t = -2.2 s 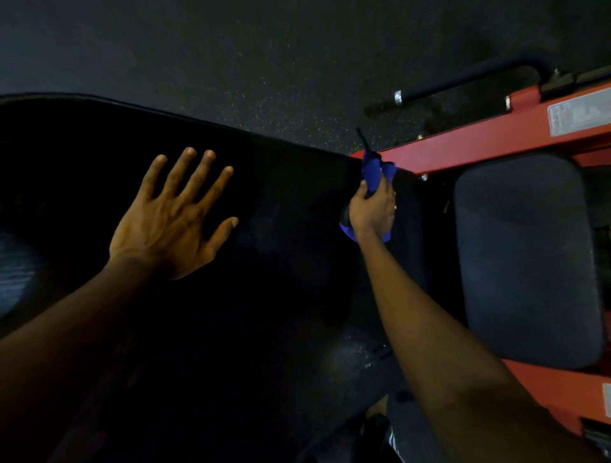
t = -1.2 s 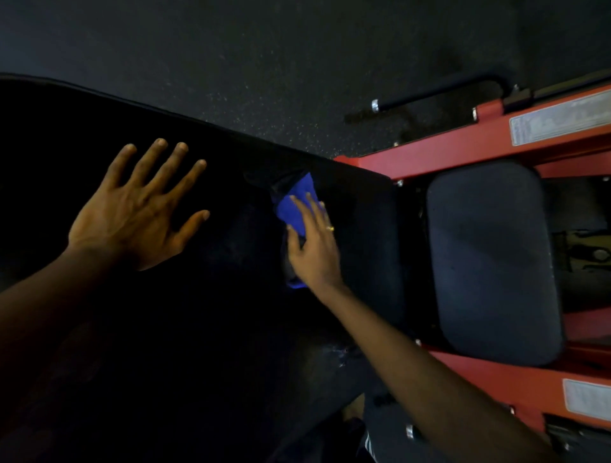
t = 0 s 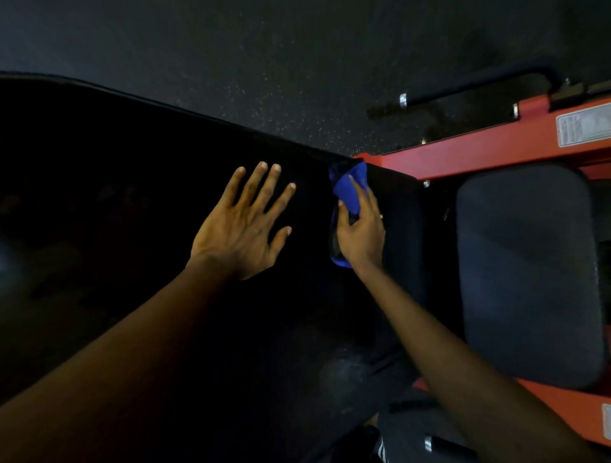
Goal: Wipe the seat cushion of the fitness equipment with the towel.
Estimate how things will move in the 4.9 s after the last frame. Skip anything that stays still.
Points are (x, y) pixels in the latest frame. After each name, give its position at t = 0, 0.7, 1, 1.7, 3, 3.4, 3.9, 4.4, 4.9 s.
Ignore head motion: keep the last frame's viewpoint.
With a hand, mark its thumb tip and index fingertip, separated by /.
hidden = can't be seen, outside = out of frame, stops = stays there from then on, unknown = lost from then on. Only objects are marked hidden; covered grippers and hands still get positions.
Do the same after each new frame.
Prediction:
blue and black towel: (348, 208) (366, 193) (343, 226) (393, 289) (403, 219) (378, 196) (355, 167) (389, 191) (397, 223)
left hand: (291, 225)/(291, 176) (292, 226)/(292, 176) (291, 227)/(289, 178) (293, 231)/(292, 181) (334, 215)/(331, 177) (333, 213)/(329, 175) stops
right hand: (341, 204)/(351, 180) (360, 182)/(374, 170) (333, 223)/(342, 198) (388, 281)/(400, 268) (403, 213)/(416, 203) (374, 187)/(383, 169) (355, 155)/(361, 148) (384, 179)/(394, 169) (390, 215)/(402, 208)

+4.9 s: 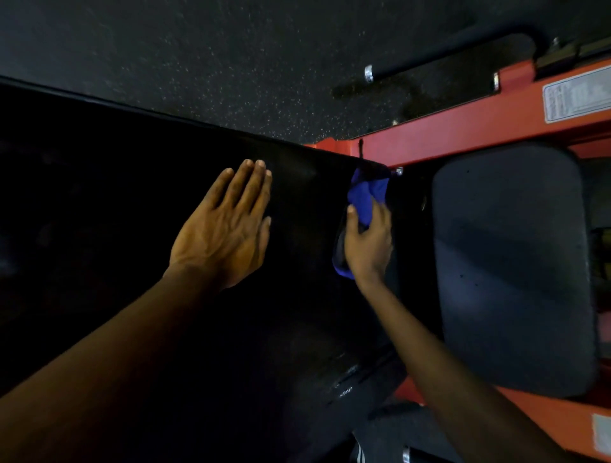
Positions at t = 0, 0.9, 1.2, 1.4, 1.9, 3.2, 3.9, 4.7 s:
blue and black towel: (361, 220) (389, 212) (348, 253) (345, 261) (336, 321) (381, 315) (370, 357) (354, 398)
left hand: (268, 211)/(262, 160) (270, 214)/(265, 165) (271, 218)/(266, 167) (270, 218)/(266, 167) (268, 218)/(265, 174) (316, 317)/(311, 264) (314, 315)/(312, 265) (315, 364)/(317, 324)
right hand: (352, 211)/(368, 201) (392, 200)/(405, 199) (333, 251)/(348, 233) (345, 250)/(357, 229) (325, 320)/(335, 293) (369, 311)/(385, 299) (362, 349)/(378, 331) (345, 394)/(359, 366)

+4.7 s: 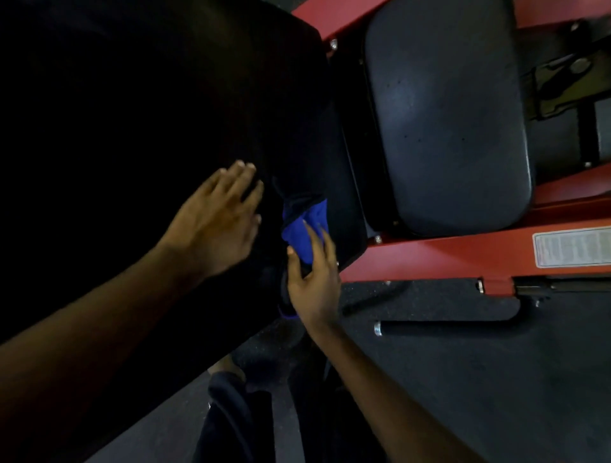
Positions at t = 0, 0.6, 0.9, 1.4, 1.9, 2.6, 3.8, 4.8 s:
blue and black towel: (304, 251) (361, 214) (318, 251) (348, 218) (278, 252) (296, 234) (129, 219) outside
left hand: (251, 211)/(249, 176) (261, 250)/(258, 201) (262, 250)/(258, 202) (260, 251)/(260, 202) (73, 266)/(72, 193) (70, 262)/(62, 189) outside outside
right hand: (293, 247)/(305, 221) (361, 205)/(375, 200) (306, 246)/(319, 225) (344, 209)/(360, 200) (272, 243)/(287, 215) (282, 222)/(305, 204) (98, 214)/(110, 166) outside

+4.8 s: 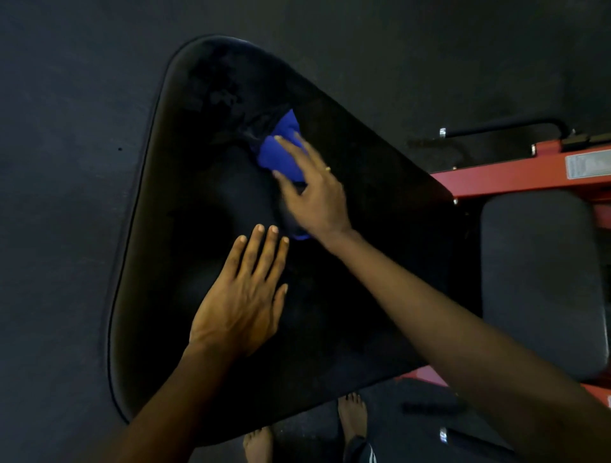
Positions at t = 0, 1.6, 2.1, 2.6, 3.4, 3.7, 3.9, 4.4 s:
blue and black towel: (289, 169) (180, 225) (183, 83) (199, 228) (245, 348) (362, 331) (302, 281) (261, 231)
left hand: (285, 281)/(277, 232) (116, 246)/(133, 229) unknown
right hand: (276, 175)/(278, 141) (171, 251)/(166, 209) (151, 80)/(178, 53) (188, 235)/(191, 191) (227, 350)/(246, 312) (349, 311)/(365, 299) (278, 263)/(301, 243) (267, 210)/(289, 179)

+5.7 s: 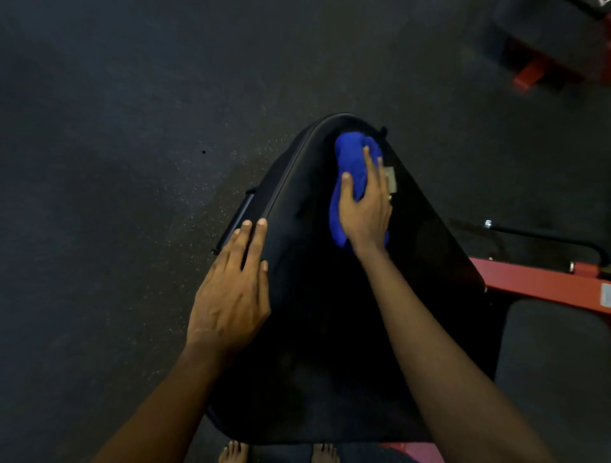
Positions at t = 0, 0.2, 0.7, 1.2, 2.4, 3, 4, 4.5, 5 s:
blue and black towel: (356, 187) (344, 173) (356, 177) (377, 225) (388, 178) (375, 195) (441, 272) (449, 250) (445, 261)
left hand: (264, 265)/(258, 223) (265, 267)/(260, 225) (278, 243)/(267, 200) (321, 165)/(311, 127) (330, 173)/(330, 139) (326, 173)/(329, 139) (395, 234)/(396, 201) (395, 233)/(394, 200) (390, 235)/(391, 202)
right hand: (349, 172)/(371, 151) (321, 168)/(337, 140) (349, 166)/(372, 146) (365, 202)/(389, 188) (385, 174)/(399, 154) (373, 193)/(388, 167) (438, 253)/(450, 253) (453, 234)/(461, 235) (445, 256)/(458, 247)

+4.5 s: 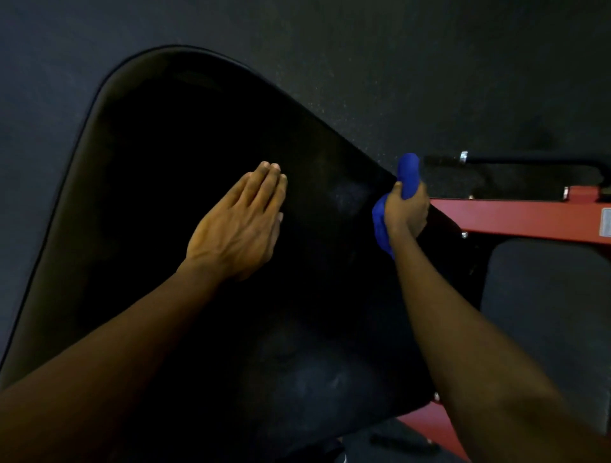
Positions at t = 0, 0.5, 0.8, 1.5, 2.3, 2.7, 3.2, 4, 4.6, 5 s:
blue and black towel: (399, 204) (392, 221) (340, 247) (312, 352) (342, 374) (353, 248) (361, 237) (357, 327) (382, 226) (345, 291)
left hand: (285, 213)/(281, 165) (283, 215)/(279, 167) (282, 214)/(278, 168) (294, 296)/(300, 253) (296, 295)/(303, 252) (294, 292)/(301, 250) (301, 293)/(307, 249) (298, 291)/(296, 252) (304, 300)/(309, 251) (299, 290)/(303, 249)
right hand: (399, 184)/(414, 182) (390, 215)/(408, 200) (333, 243)/(350, 213) (304, 353)/(323, 320) (345, 365)/(360, 334) (346, 230)/(366, 213) (357, 226)/(378, 206) (353, 315)/(367, 291) (377, 214)/(393, 195) (336, 289)/(351, 259)

